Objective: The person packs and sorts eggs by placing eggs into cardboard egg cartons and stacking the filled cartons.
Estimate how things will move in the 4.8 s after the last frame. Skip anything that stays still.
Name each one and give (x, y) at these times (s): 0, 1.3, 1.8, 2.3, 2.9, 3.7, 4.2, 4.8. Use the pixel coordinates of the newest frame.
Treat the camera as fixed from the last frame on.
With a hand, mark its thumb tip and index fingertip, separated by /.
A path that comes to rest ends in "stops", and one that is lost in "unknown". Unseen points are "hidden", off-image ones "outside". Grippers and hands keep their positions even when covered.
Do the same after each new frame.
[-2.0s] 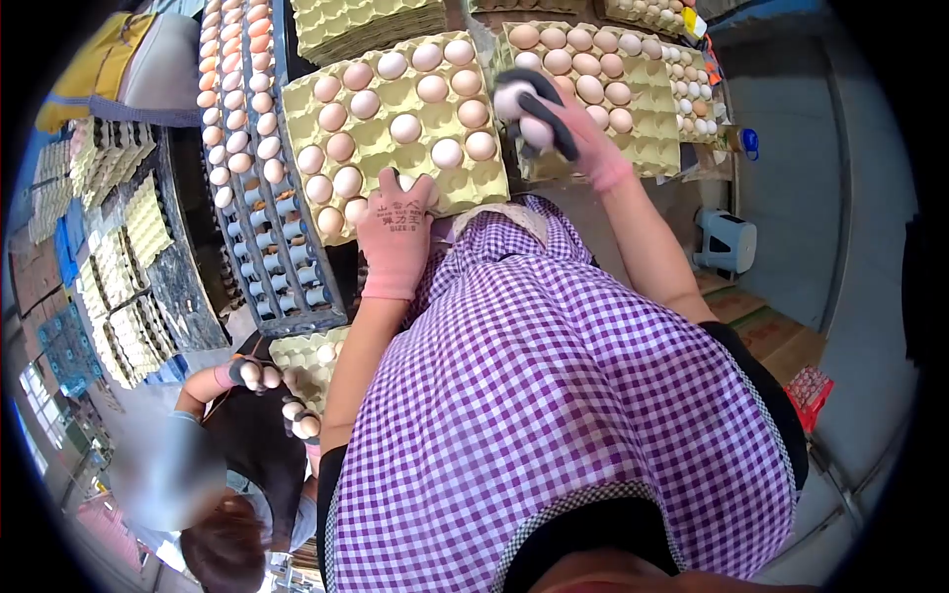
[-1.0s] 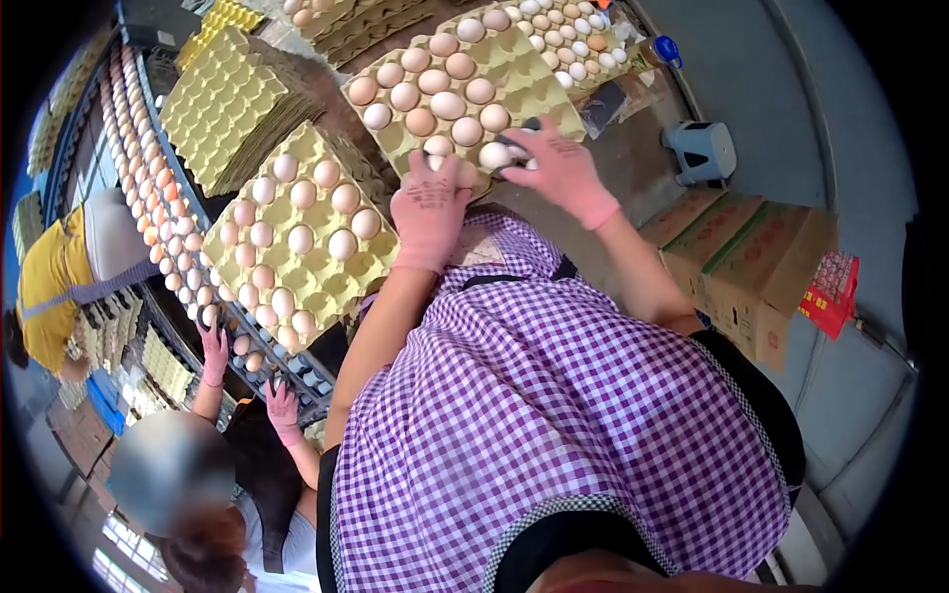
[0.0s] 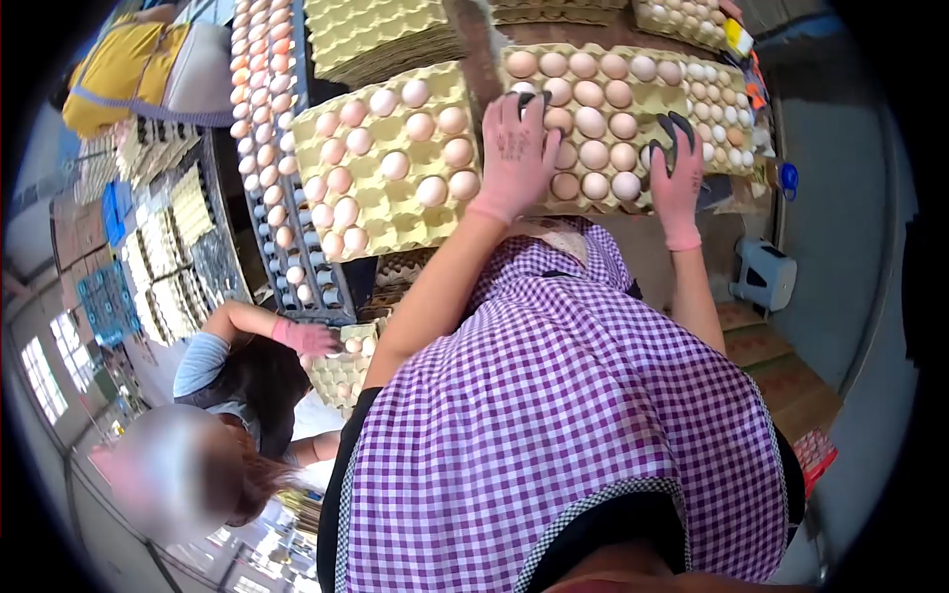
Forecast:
pale pink egg: (316, 188) (316, 188) (316, 188) (296, 194) (535, 224) hidden hidden hidden
brown egg: (340, 179) (340, 179) (339, 185) (342, 177) (602, 210) (664, 190) stops
left hand: (553, 135)/(540, 100) (299, 248)/(285, 236) (302, 220)/(287, 204) (289, 198)/(295, 182) (537, 238)/(540, 204) (533, 204)/(524, 168) (456, 251)/(442, 224) (351, 261)/(334, 245)
right hand: (654, 146)/(666, 121) (356, 114)/(357, 94) (332, 187)/(321, 177) (331, 180)/(336, 167) (610, 235)/(629, 209) (719, 165)/(734, 146) (669, 141)/(674, 113) (434, 203)/(420, 170)

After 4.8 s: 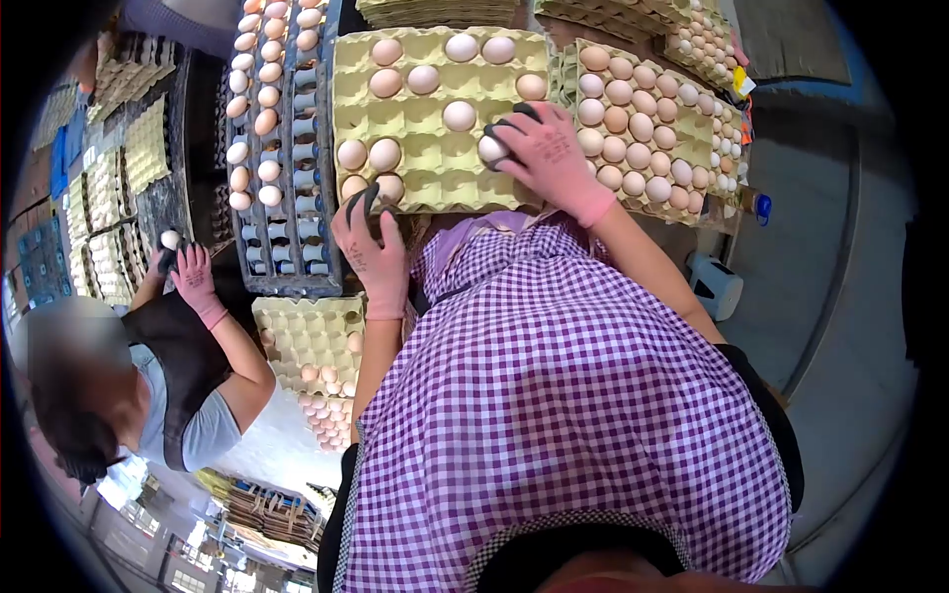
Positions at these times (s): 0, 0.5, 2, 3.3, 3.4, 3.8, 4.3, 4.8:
pale egg: (461, 47) (461, 47) (461, 47) (461, 47) (461, 47) (461, 47) (497, 30) (507, 54)
left hand: (387, 213)/(368, 190) (382, 212)/(360, 189) (383, 217)/(359, 196) (353, 132)/(331, 123) (358, 126)/(343, 116) (357, 122)/(332, 102) (368, 95)/(364, 69) (399, 100)/(404, 62)
right hand: (503, 166)/(498, 128) (539, 167)/(537, 140) (342, 180)/(330, 156) (407, 99)/(397, 59) (445, 108)/(436, 63) (535, 114)/(538, 66) (515, 35)/(511, 12) (519, 63)/(520, 35)

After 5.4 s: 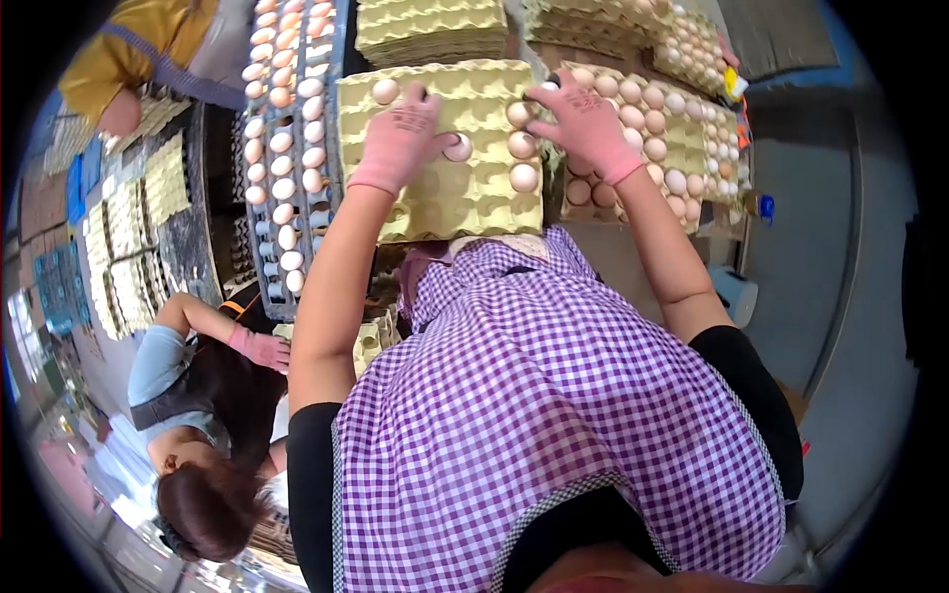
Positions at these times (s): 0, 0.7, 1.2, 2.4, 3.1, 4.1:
brown egg: (519, 113) (506, 89) (297, 232) hidden hidden hidden
cream egg: hidden hidden hidden hidden (302, 221) (375, 172)
left hand: (446, 134)/(430, 106) (408, 127)/(408, 104) (329, 254)/(308, 252) (325, 241)/(297, 236) (312, 229)/(305, 219) (376, 189)/(365, 167)
right hand: (538, 117)/(533, 94) (520, 89)/(512, 65) (312, 231)/(292, 205) (538, 113)/(536, 84) (534, 141)/(532, 113) (397, 97)/(389, 74)

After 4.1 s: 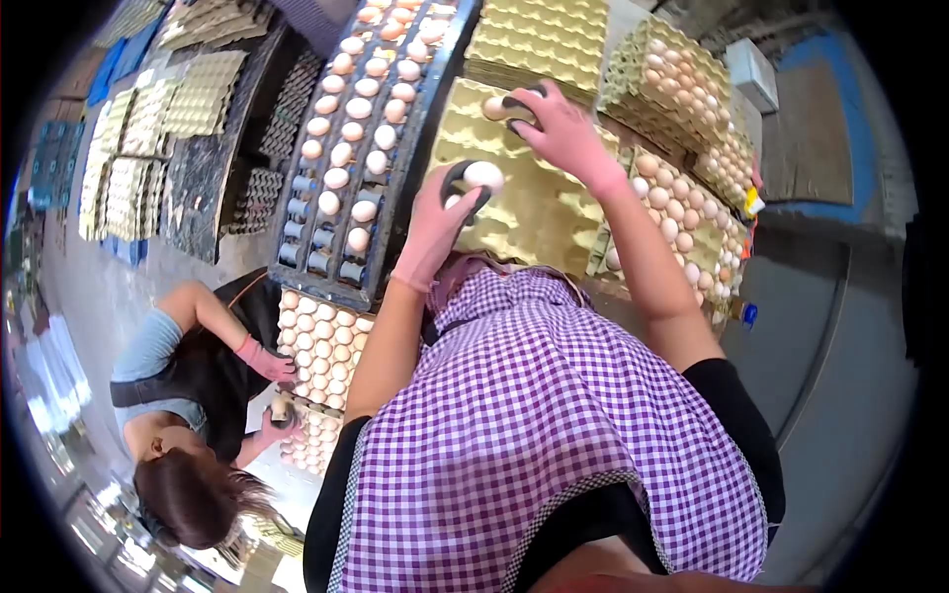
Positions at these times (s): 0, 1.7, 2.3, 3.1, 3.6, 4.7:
yellow-green cardboard egg tray: (519, 181) (519, 181) (519, 181) (519, 181) (519, 181) (627, 126)
cream egg: (483, 178) (571, 132) (731, 138) (756, 150) hidden hidden
left hand: (482, 192)/(473, 169) (494, 141)/(491, 117) (534, 174)/(518, 132) (522, 183)/(480, 142) (515, 183)/(496, 138) (585, 244)/(579, 183)
right hand: (525, 125)/(523, 102) (589, 128)/(563, 116) (744, 146)/(730, 132) (755, 145)/(762, 148) (752, 141)/(755, 129) (562, 282)/(653, 218)

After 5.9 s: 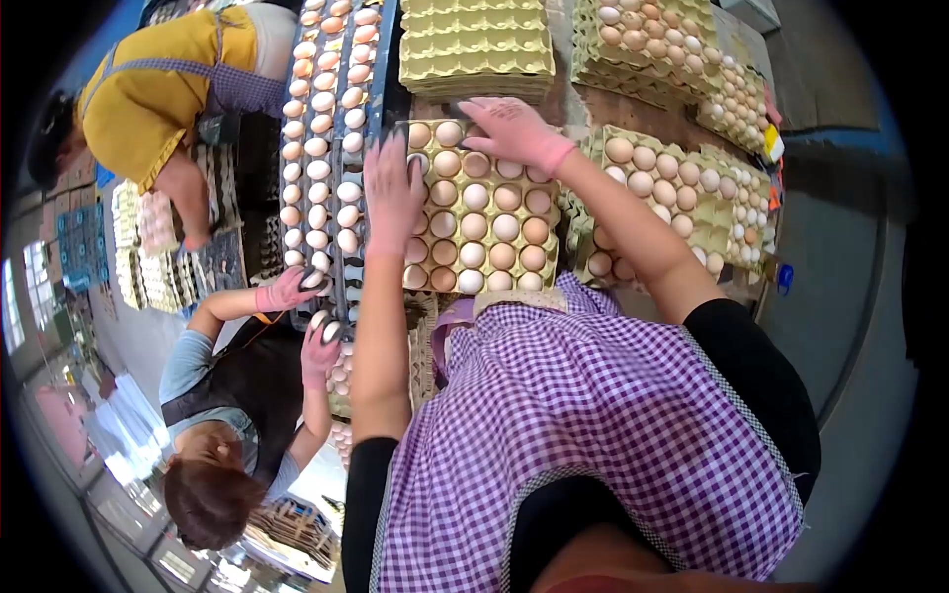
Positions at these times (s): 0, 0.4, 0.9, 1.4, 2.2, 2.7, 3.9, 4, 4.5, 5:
cream egg: hidden (401, 146) (433, 169) (474, 199) (698, 214) hidden hidden hidden hidden hidden
pale egg: hidden (483, 125) (518, 187) (555, 261) (744, 245) hidden hidden hidden hidden hidden
tan egg: hidden hidden hidden hidden hidden hidden (458, 192) (458, 192) (438, 189) (416, 186)
left hand: (415, 162)/(399, 135) (396, 151)/(393, 132) (423, 161)/(422, 141) (456, 206)/(473, 184) (715, 219)/(710, 202) (632, 232)/(625, 201) (415, 192)/(410, 164) (393, 192)/(393, 164) (473, 189)/(472, 176) (411, 193)/(413, 179)
right hand: (466, 140)/(461, 106) (490, 127)/(488, 109) (492, 146)/(498, 137) (557, 235)/(537, 208) (747, 239)/(750, 227) (731, 256)/(745, 242) (507, 164)/(514, 135) (522, 170)/(517, 146) (514, 188)/(507, 166) (500, 166)/(497, 143)

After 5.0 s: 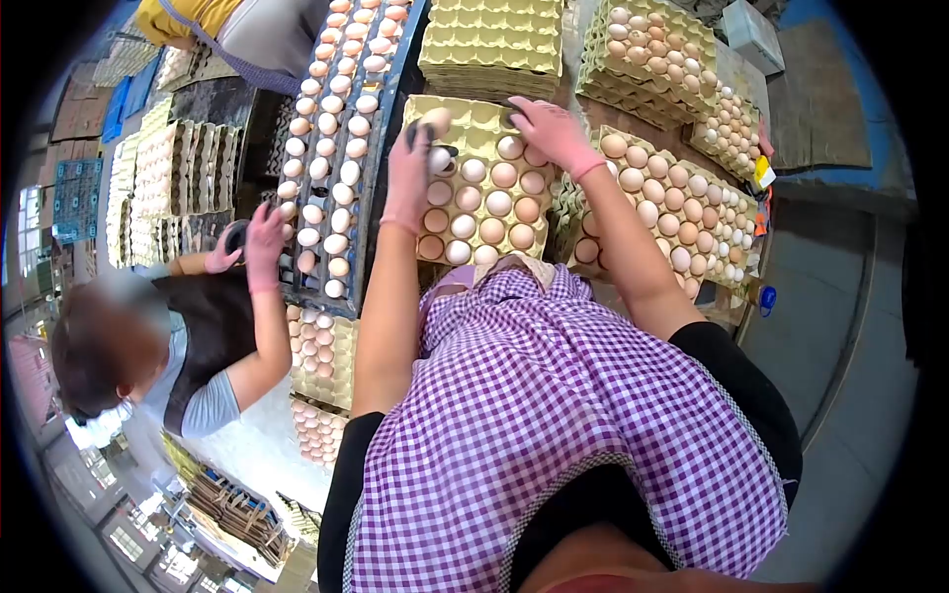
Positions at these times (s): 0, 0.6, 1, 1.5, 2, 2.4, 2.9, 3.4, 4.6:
tan egg: (434, 122) (339, 261) hidden hidden hidden hidden hidden hidden hidden
tan egg: hidden hidden hidden hidden hidden (281, 156) (305, 133) (303, 144) (677, 35)
left hand: (428, 127)/(430, 121) (344, 266)/(334, 255) (277, 245)/(258, 242) (282, 268)/(269, 261) (277, 313)/(272, 312) (311, 313)/(293, 316) (324, 248)/(299, 245) (274, 176)/(271, 168) (457, 157)/(438, 129)
right hand: (514, 125)/(514, 107) (442, 153)/(435, 125) (308, 193)/(297, 177) (290, 282)/(273, 272) (318, 314)/(303, 310) (293, 162)/(281, 160) (316, 119)/(299, 124) (306, 147)/(303, 128) (689, 15)/(680, 19)

